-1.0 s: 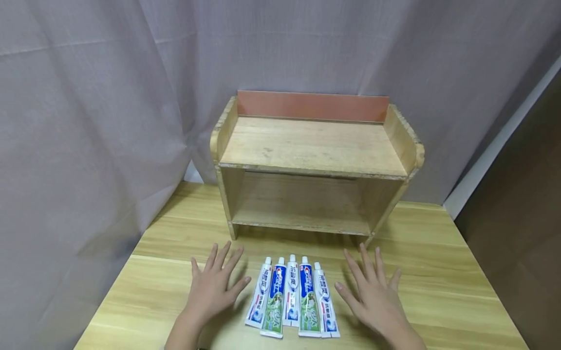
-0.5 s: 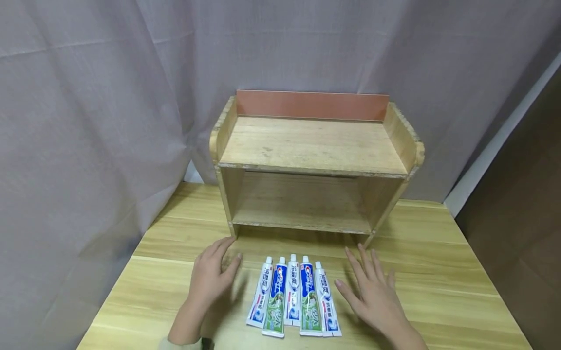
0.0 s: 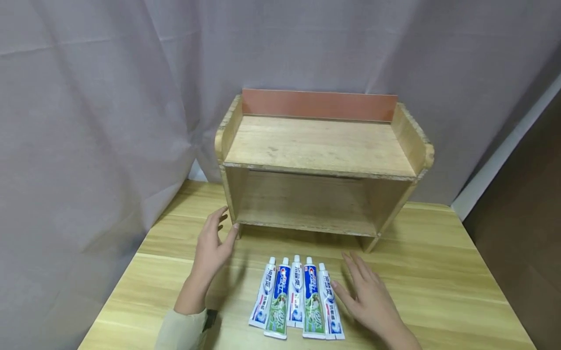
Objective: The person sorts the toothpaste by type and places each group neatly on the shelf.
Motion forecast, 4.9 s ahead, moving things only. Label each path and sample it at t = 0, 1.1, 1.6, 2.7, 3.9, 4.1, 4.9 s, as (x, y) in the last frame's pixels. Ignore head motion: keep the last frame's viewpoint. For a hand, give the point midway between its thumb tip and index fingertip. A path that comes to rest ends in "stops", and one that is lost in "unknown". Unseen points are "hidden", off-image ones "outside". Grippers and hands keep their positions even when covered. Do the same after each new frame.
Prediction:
white toothpaste tube: (330, 303) (330, 303) (329, 302) (336, 273) (342, 258) (343, 257) (345, 252)
left hand: (243, 215) (241, 200) stops
right hand: (347, 266) (333, 286) (333, 290) (344, 263) (351, 250) (352, 249) (354, 244)

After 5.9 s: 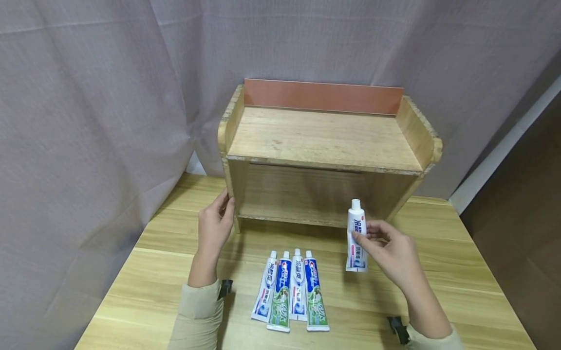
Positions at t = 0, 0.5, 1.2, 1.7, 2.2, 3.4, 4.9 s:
white toothpaste tube: (357, 237) (360, 232) (362, 224) (365, 217) (368, 209) (371, 191) (376, 148)
right hand: (366, 231) (368, 227) (372, 219) (376, 212) (378, 204) (382, 187) (387, 142)

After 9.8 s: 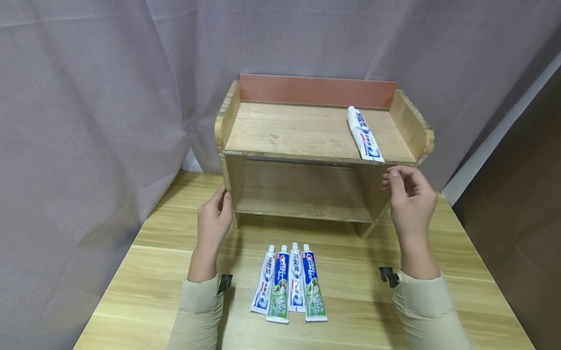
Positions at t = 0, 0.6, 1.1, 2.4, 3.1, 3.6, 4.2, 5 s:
right hand: (399, 171) (378, 195) (368, 208) (351, 228) (335, 244) (328, 255) (320, 269) (318, 274)

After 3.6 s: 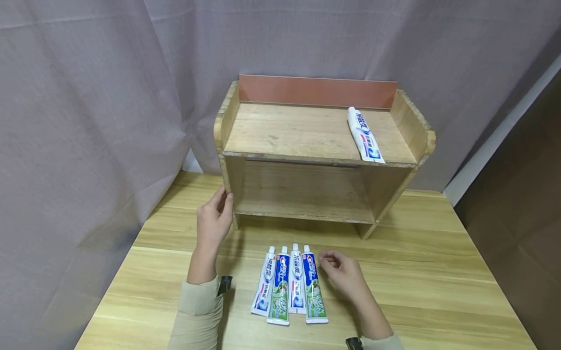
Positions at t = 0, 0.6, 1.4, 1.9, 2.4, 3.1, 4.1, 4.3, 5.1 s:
right hand: (328, 256) (320, 270) (318, 276) (319, 278) (320, 277) (321, 277) (324, 273) stops

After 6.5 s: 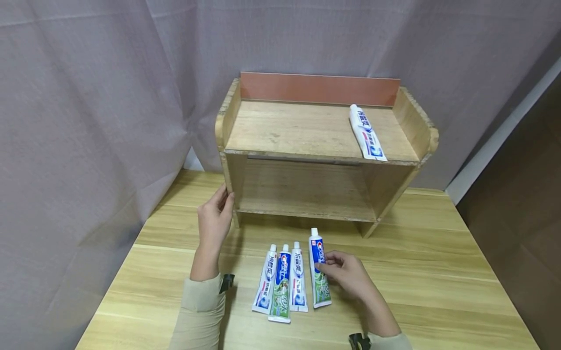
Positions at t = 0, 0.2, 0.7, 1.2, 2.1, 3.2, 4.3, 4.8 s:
blue and green toothpaste tube: (319, 269) (320, 267) (320, 265) (320, 263) (321, 255) (323, 246) (325, 241) (327, 235)
right hand: (328, 262) (328, 260) (328, 258) (327, 256) (330, 249) (331, 241) (332, 236) (336, 230)

